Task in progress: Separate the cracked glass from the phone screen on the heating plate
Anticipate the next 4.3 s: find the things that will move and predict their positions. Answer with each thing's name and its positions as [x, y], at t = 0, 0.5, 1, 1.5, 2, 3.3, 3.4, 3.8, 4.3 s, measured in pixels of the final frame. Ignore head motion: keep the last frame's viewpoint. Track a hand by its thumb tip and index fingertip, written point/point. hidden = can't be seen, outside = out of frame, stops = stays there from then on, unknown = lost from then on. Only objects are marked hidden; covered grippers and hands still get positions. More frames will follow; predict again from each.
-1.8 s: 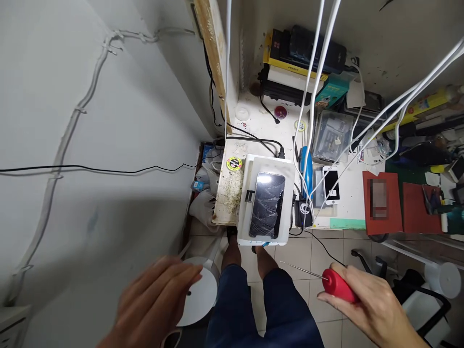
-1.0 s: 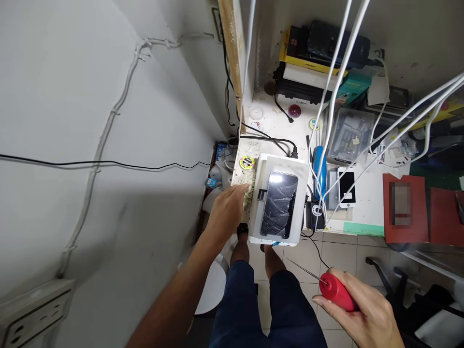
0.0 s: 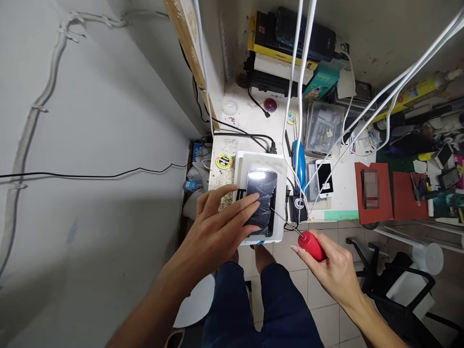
red-handled tool with thin metal rod: [310, 245] [309, 246] [306, 250] [305, 254] [315, 267] [309, 339] [318, 317] [314, 280] [313, 269]
right hand: [298, 248]/[304, 238] [297, 250]/[303, 240] [294, 254]/[301, 247] [293, 260]/[299, 250] [303, 273]/[307, 259] [321, 346]/[306, 311] [327, 321]/[318, 296] [302, 287]/[309, 274] [301, 274]/[307, 262]

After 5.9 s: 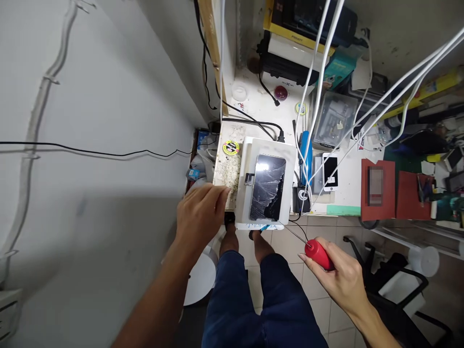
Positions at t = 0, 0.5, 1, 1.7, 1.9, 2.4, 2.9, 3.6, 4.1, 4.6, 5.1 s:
red-handled tool with thin metal rod: [317, 253] [314, 250] [313, 250] [311, 248] [309, 249] [306, 247] [308, 249] [309, 250] [308, 245] [303, 248] [298, 252]
left hand: [226, 191]/[230, 187] [249, 215]/[275, 208] [249, 215]/[272, 206] [248, 214]/[273, 206] [247, 215]/[272, 206] [247, 215]/[274, 206] [247, 214]/[274, 206] [247, 215]/[274, 206] [246, 214]/[270, 207] [244, 207]/[270, 199] [244, 206]/[270, 199]
right hand: [306, 256]/[312, 246] [304, 252]/[310, 242] [301, 252]/[309, 243] [300, 251]/[307, 241] [298, 252]/[305, 242] [295, 250]/[302, 239] [297, 253]/[303, 242] [298, 252]/[305, 244] [297, 248]/[304, 238] [292, 250]/[299, 240] [288, 255]/[294, 245]

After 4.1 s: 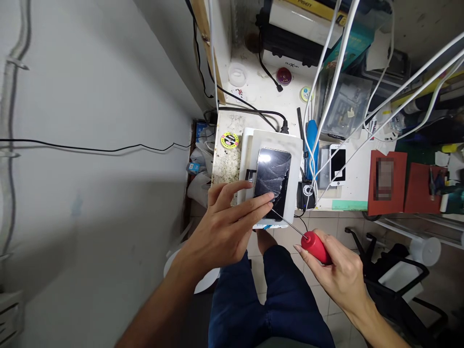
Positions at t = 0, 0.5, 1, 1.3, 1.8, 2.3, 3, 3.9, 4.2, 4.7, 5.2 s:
red-handled tool with thin metal rod: [314, 246] [308, 248] [303, 253] [310, 252] [305, 255] [303, 254] [321, 260] [339, 282] [322, 277] [324, 276] [324, 274]
left hand: [247, 216]/[274, 208] [245, 207]/[273, 199] [245, 207]/[274, 200] [245, 207]/[274, 201] [247, 207]/[276, 201] [247, 208]/[278, 202] [252, 215]/[279, 209] [202, 283]/[215, 285] [221, 182]/[223, 192] [225, 173]/[234, 167] [230, 168]/[235, 168]
right hand: [302, 248]/[310, 238] [296, 250]/[304, 240] [292, 256]/[299, 245] [297, 254]/[305, 245] [295, 257]/[302, 247] [293, 254]/[299, 245] [308, 264]/[313, 254] [328, 289]/[331, 272] [310, 284]/[316, 266] [310, 278]/[315, 264] [309, 277]/[316, 262]

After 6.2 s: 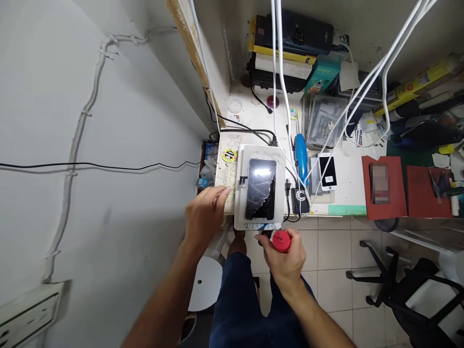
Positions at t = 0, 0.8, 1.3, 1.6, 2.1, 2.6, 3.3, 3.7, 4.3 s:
red-handled tool with thin metal rod: [281, 240] [308, 229] [309, 220] [316, 231] [306, 217] [305, 215] [300, 218] [301, 219] [300, 226]
small blue pry tool: [262, 228] [287, 211] hidden hidden hidden hidden hidden hidden hidden
left hand: [225, 191]/[227, 193] [212, 208]/[222, 200] [245, 188]/[269, 181] [251, 194]/[265, 184] stops
right hand: [264, 234]/[281, 233] [293, 224]/[290, 218] [293, 221]/[289, 211] [301, 234]/[308, 232] [294, 217]/[303, 219] [292, 215]/[300, 217] [288, 217]/[296, 216] [289, 220]/[296, 218] [289, 228]/[296, 229]

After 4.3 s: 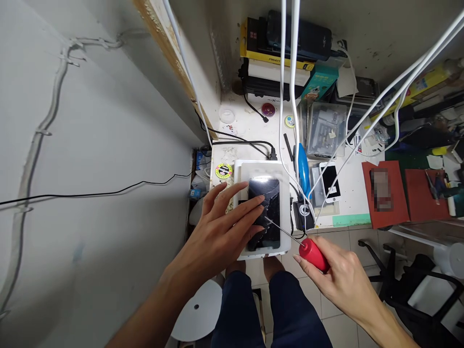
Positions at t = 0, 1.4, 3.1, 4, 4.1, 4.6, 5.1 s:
red-handled tool with thin metal rod: [312, 253] [316, 260] [334, 291] [336, 294] [335, 292] [328, 268] [317, 261]
left hand: [259, 223]/[267, 210] [260, 224]/[266, 210] [217, 209]/[226, 205] [223, 201]/[227, 198] [223, 199]/[225, 205] [242, 226]/[255, 211] [257, 234]/[265, 213]
right hand: [300, 257]/[308, 257] [305, 263]/[313, 262] [321, 301]/[325, 278] [322, 301]/[327, 281] [323, 299]/[326, 279] [313, 274]/[321, 267] [302, 264]/[313, 262]

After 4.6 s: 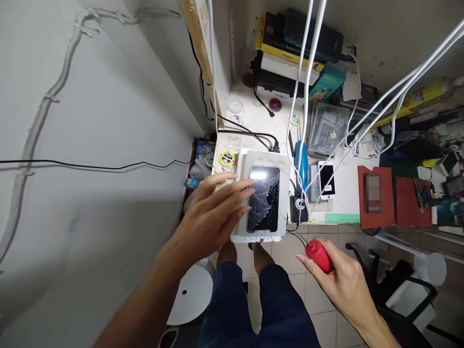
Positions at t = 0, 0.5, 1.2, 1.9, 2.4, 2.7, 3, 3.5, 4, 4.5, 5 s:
red-handled tool with thin metal rod: [318, 254] [308, 247] [303, 249] [308, 250] [307, 255] [308, 254] [307, 254] [308, 254] [307, 251] [307, 250] [302, 256]
left hand: [243, 207]/[257, 193] [255, 217]/[265, 196] stops
right hand: [303, 259]/[311, 254] [294, 248]/[304, 249] [289, 251]/[299, 252] [294, 252]/[303, 248] [293, 256]/[301, 252] [293, 256]/[303, 252] [293, 256]/[302, 252] [293, 256]/[303, 252] [293, 254]/[302, 251] [293, 253]/[302, 249] [288, 260]/[297, 255]

